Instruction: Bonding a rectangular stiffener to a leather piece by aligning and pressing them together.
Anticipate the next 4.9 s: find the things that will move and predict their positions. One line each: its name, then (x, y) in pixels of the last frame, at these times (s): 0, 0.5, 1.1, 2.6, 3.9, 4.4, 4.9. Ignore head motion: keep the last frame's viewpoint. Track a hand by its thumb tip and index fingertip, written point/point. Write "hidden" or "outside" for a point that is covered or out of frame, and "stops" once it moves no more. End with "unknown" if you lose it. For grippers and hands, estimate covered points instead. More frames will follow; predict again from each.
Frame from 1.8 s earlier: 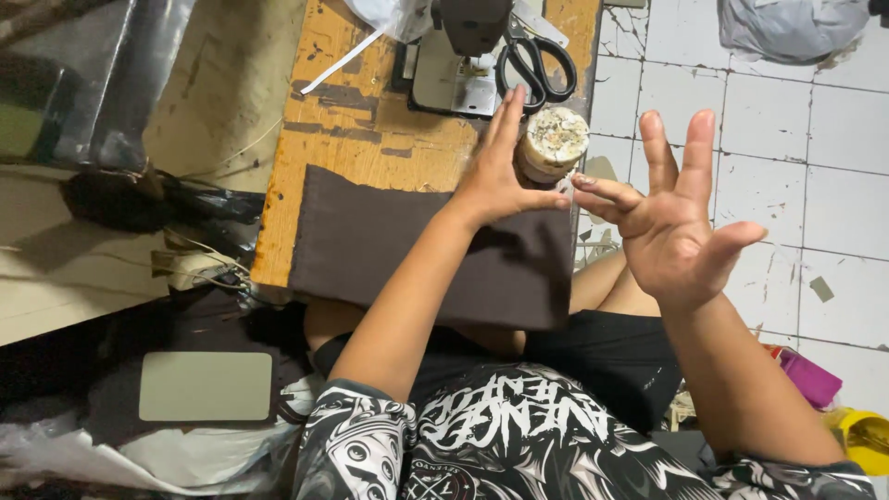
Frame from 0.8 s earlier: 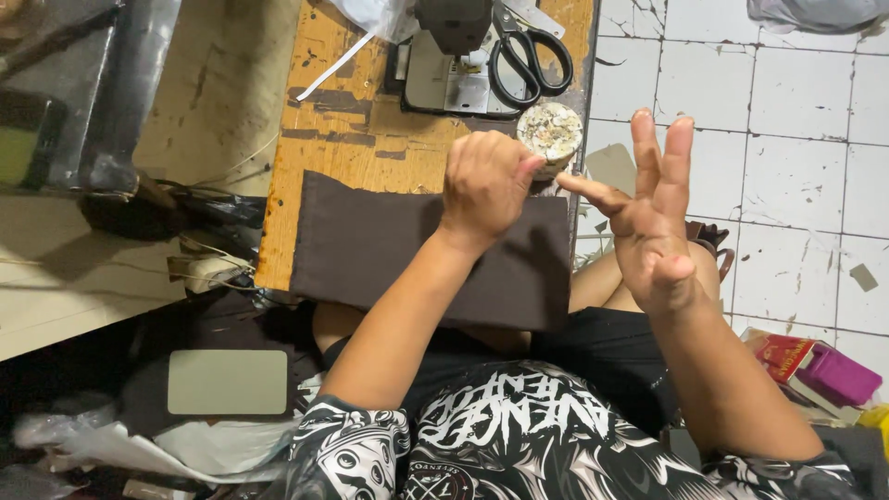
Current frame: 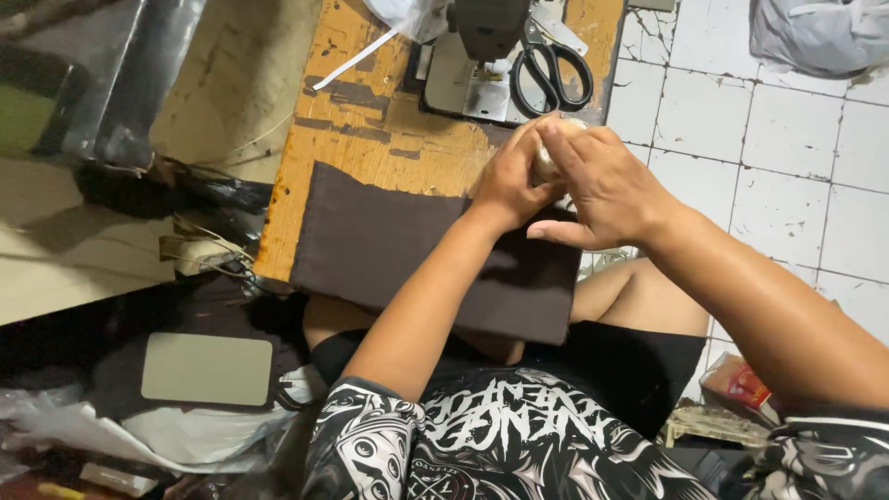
small glue jar with crusty white lid: (556, 150) (564, 150) stops
left hand: (568, 188)/(553, 113) (573, 184)/(555, 114) (572, 183)/(552, 116) (582, 173)/(567, 158) (575, 184)/(543, 123) (573, 187)/(543, 121) (551, 169)/(540, 124)
right hand: (532, 235)/(546, 125) (605, 175)/(680, 60) (756, 143)/(667, 76) (824, 126)/(738, 99) (589, 168)/(618, 118) (572, 202)/(587, 136) (548, 222)/(540, 143)

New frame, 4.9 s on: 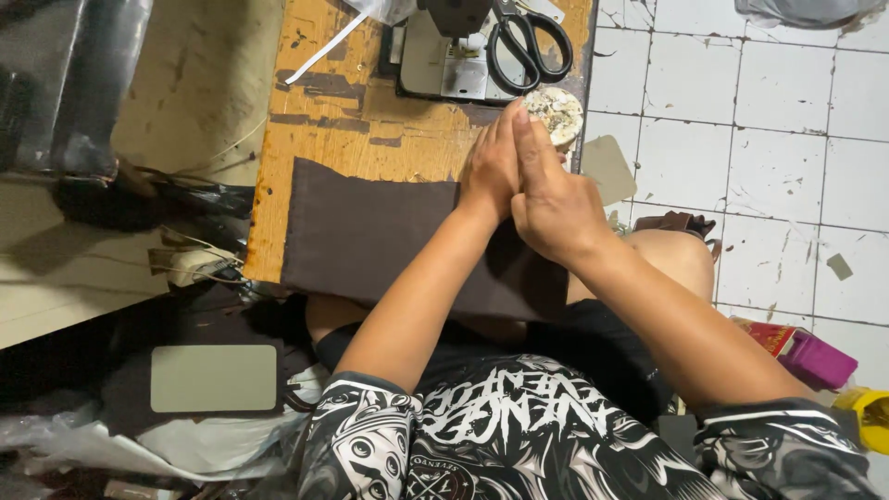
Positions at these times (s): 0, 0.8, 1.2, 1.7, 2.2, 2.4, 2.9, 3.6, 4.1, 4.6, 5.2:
small glue jar with crusty white lid: (553, 119) (554, 126) (551, 129) (546, 128) (549, 128) (552, 129) (550, 129) outside outside stops
left hand: (535, 142)/(520, 97) (568, 158)/(526, 106) (570, 164)/(522, 115) (571, 164)/(519, 115) (575, 167)/(520, 105) (573, 167)/(521, 114) (532, 182)/(512, 114) (422, 274)/(396, 244) (480, 244)/(472, 190) (612, 341)/(599, 224) (649, 397)/(633, 278)
right hand: (534, 197)/(518, 114) (561, 184)/(604, 83) (555, 174)/(602, 92) (603, 170)/(661, 94) (604, 171)/(651, 98) (558, 200)/(620, 119) (535, 176)/(619, 80) outside outside (706, 222)/(649, 110) (738, 293)/(739, 145)

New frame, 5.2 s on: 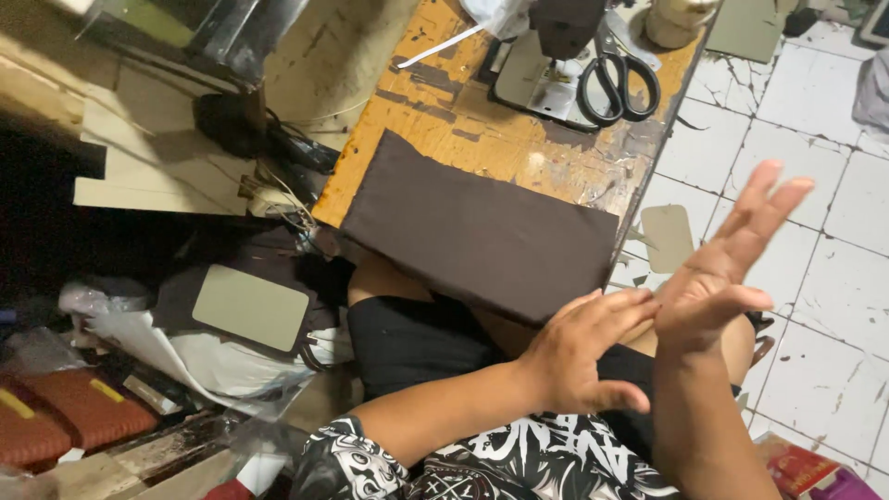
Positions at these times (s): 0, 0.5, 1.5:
left hand: (639, 404)/(655, 299) (536, 317)/(616, 249) (487, 286)/(479, 201)
right hand: (747, 314)/(783, 186) (600, 294)/(623, 179) (483, 274)/(511, 208)

